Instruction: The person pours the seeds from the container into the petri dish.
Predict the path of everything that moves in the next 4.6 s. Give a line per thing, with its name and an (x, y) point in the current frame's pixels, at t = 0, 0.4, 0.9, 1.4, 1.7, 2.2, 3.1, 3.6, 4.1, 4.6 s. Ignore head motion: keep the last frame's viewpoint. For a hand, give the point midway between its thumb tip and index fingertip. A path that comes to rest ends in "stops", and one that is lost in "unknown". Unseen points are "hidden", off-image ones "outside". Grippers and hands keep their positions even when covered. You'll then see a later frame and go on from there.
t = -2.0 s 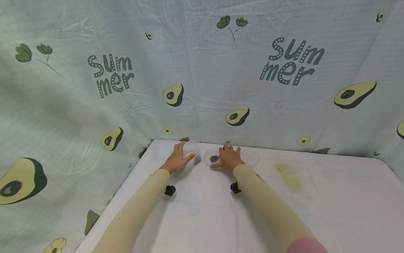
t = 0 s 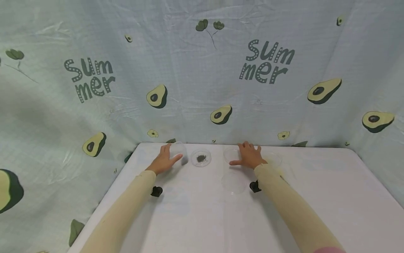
clear plastic seed container: (179, 153) (178, 154) (178, 151) (187, 147) (192, 146) (197, 145) (207, 143) (211, 142) (213, 143) (217, 144)
left hand: (174, 150) (173, 152) (175, 148) (183, 145) (188, 144) (194, 143) (203, 140) (205, 140) (208, 139) (211, 140)

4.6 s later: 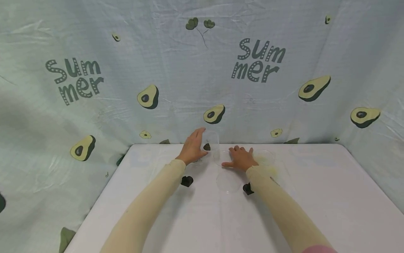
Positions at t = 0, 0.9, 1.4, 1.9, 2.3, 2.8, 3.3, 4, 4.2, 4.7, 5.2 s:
clear plastic seed container: (210, 144) (216, 144) (219, 144) (219, 145) (221, 145) (221, 146) (221, 146) (222, 147) (222, 147) (220, 145) (215, 142)
left hand: (204, 140) (212, 141) (215, 143) (217, 143) (218, 144) (218, 144) (219, 144) (220, 144) (220, 144) (217, 142) (209, 141)

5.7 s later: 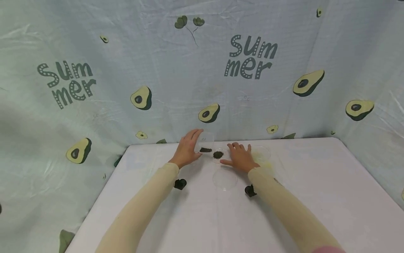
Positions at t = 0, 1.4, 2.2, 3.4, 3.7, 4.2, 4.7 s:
clear plastic seed container: (206, 142) (184, 151) (168, 158) (167, 164) stops
clear petri dish lid: (224, 180) (224, 178) (223, 181) (224, 177) (226, 175) (225, 172) (222, 167)
left hand: (199, 142) (179, 150) (165, 157) (160, 161) stops
right hand: (221, 153) (220, 173) (220, 181) (222, 179) (224, 176) (223, 169) (220, 166)

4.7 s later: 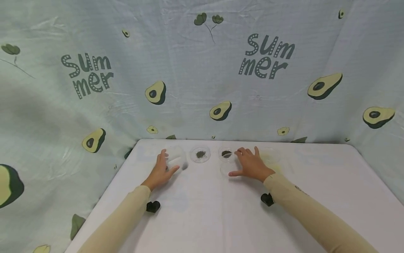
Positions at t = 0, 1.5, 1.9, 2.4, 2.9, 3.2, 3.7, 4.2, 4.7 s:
clear petri dish lid: (231, 166) (232, 161) (231, 160) (231, 157) (230, 155) stops
right hand: (229, 164) (230, 160) (230, 159) (229, 157) (229, 155) stops

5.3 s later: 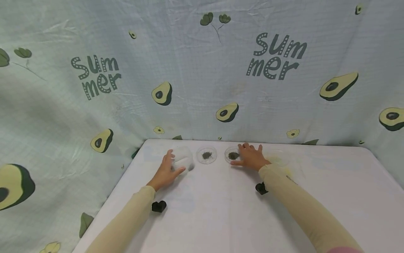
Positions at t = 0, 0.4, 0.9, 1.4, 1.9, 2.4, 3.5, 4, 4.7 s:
clear plastic seed container: (182, 159) (184, 158) (185, 156) (188, 152) (194, 150) (200, 148) (213, 147) (215, 148) (220, 147)
left hand: (176, 158) (177, 157) (179, 153) (183, 150) (189, 148) (194, 146) (207, 145) (210, 146) (215, 145)
right hand: (233, 154) (236, 153) (241, 153) (248, 154) (253, 154) (263, 154) (277, 156) stops

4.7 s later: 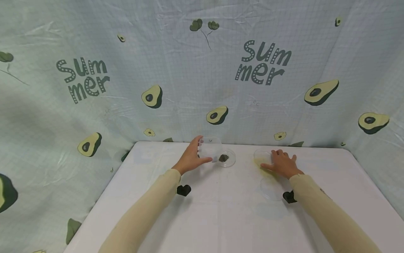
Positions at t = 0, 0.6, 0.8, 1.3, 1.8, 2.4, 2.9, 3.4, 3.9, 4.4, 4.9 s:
clear plastic seed container: (210, 150) (213, 148) (216, 148) (225, 146) (231, 144) (236, 143) (240, 143) (239, 144) (239, 146) (241, 146) (244, 148)
clear petri dish base: (264, 159) (259, 158) (257, 158) (256, 158) stops
left hand: (205, 147) (208, 147) (210, 146) (218, 142) (225, 140) (230, 139) (235, 140) (234, 142) (234, 143) (239, 144) (242, 146)
right hand: (264, 159) (259, 158) (257, 158) stops

